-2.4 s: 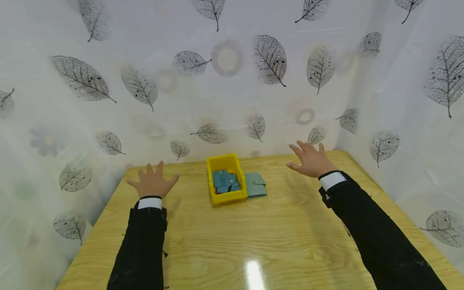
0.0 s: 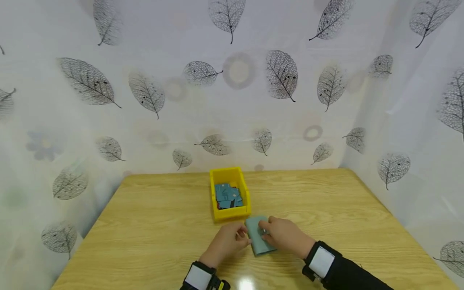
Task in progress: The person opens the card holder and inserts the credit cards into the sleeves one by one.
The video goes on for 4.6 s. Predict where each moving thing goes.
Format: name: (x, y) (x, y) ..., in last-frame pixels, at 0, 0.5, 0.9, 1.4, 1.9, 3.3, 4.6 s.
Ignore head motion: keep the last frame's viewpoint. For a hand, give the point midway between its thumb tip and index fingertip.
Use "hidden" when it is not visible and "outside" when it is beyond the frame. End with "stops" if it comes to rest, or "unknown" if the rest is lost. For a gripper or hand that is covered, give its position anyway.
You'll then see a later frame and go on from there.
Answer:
green card holder: (260, 236) (247, 245) (247, 247) (248, 246) (251, 248) (257, 251) (234, 246)
left hand: (250, 240) (249, 250) (250, 247) (248, 248) (249, 249) (256, 234) (205, 247)
right hand: (263, 235) (247, 238) (247, 237) (248, 240) (250, 240) (269, 240) (268, 240)

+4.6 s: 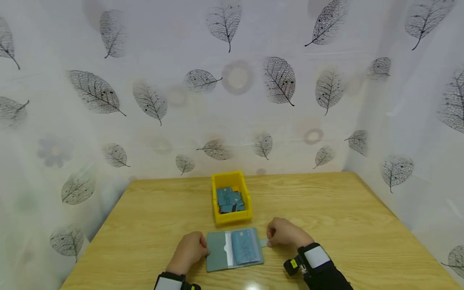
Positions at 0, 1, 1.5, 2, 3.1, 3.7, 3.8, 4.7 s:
left hand: (206, 251) (251, 240) (251, 240) (241, 233) (247, 241) (248, 239) (248, 238) (222, 240)

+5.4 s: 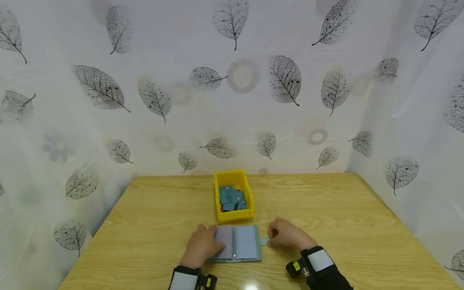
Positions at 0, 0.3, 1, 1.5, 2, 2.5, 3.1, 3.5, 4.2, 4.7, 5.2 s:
green card holder: (235, 244) (238, 244) (235, 242) (235, 242) (235, 240) (237, 240) (239, 241) (240, 241) (244, 241) (242, 241) (240, 241)
left hand: (219, 238) (234, 240) (251, 243) (246, 240) (251, 248) (246, 239) (239, 224) (236, 198) (234, 199) (236, 198) (232, 189)
right hand: (270, 243) (270, 243) (269, 241) (241, 225) (244, 229) (249, 243) stops

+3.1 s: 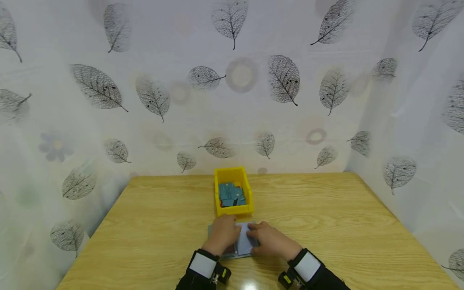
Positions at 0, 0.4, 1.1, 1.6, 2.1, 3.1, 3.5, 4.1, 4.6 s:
teal credit card with black stripe: hidden hidden hidden hidden (234, 183) (228, 229) (230, 237) stops
left hand: (237, 224) (235, 198) (232, 199) (235, 197) (230, 189) (228, 236) (229, 244) stops

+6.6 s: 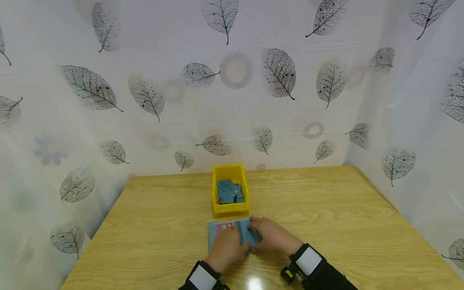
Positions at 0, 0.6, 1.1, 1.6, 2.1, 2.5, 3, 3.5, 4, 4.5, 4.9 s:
green card holder: (234, 237) (235, 237) (247, 235) (248, 237) (250, 236) (247, 237) (249, 241) (244, 238) (241, 240) stops
teal credit card with black stripe: (245, 234) (248, 233) (258, 233) (257, 233) (247, 229) (237, 237) stops
left hand: (244, 240) (245, 241) (257, 241) (241, 236) (241, 235) (232, 228) (237, 239) stops
right hand: (249, 241) (249, 238) (262, 239) (258, 237) (247, 219) (237, 234) (231, 228) (226, 195) (226, 201) (225, 193) (224, 190)

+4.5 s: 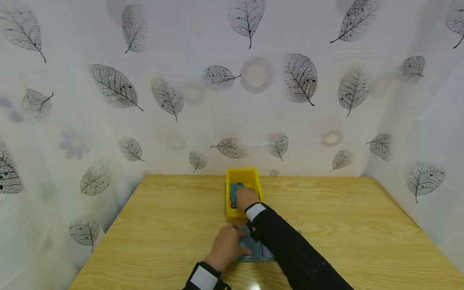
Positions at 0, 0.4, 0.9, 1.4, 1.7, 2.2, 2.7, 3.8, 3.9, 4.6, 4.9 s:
green card holder: (252, 246) (253, 246) (260, 244) stops
teal credit card with black stripe: (235, 194) (235, 195) (237, 190) (251, 205) (265, 230) (266, 241) (263, 239) (253, 244) (254, 242) (249, 240) (249, 241)
right hand: (238, 197) (237, 193) (240, 189) (254, 202) (267, 224) (271, 238) (270, 237) (260, 241) (259, 239) (258, 234) (259, 235)

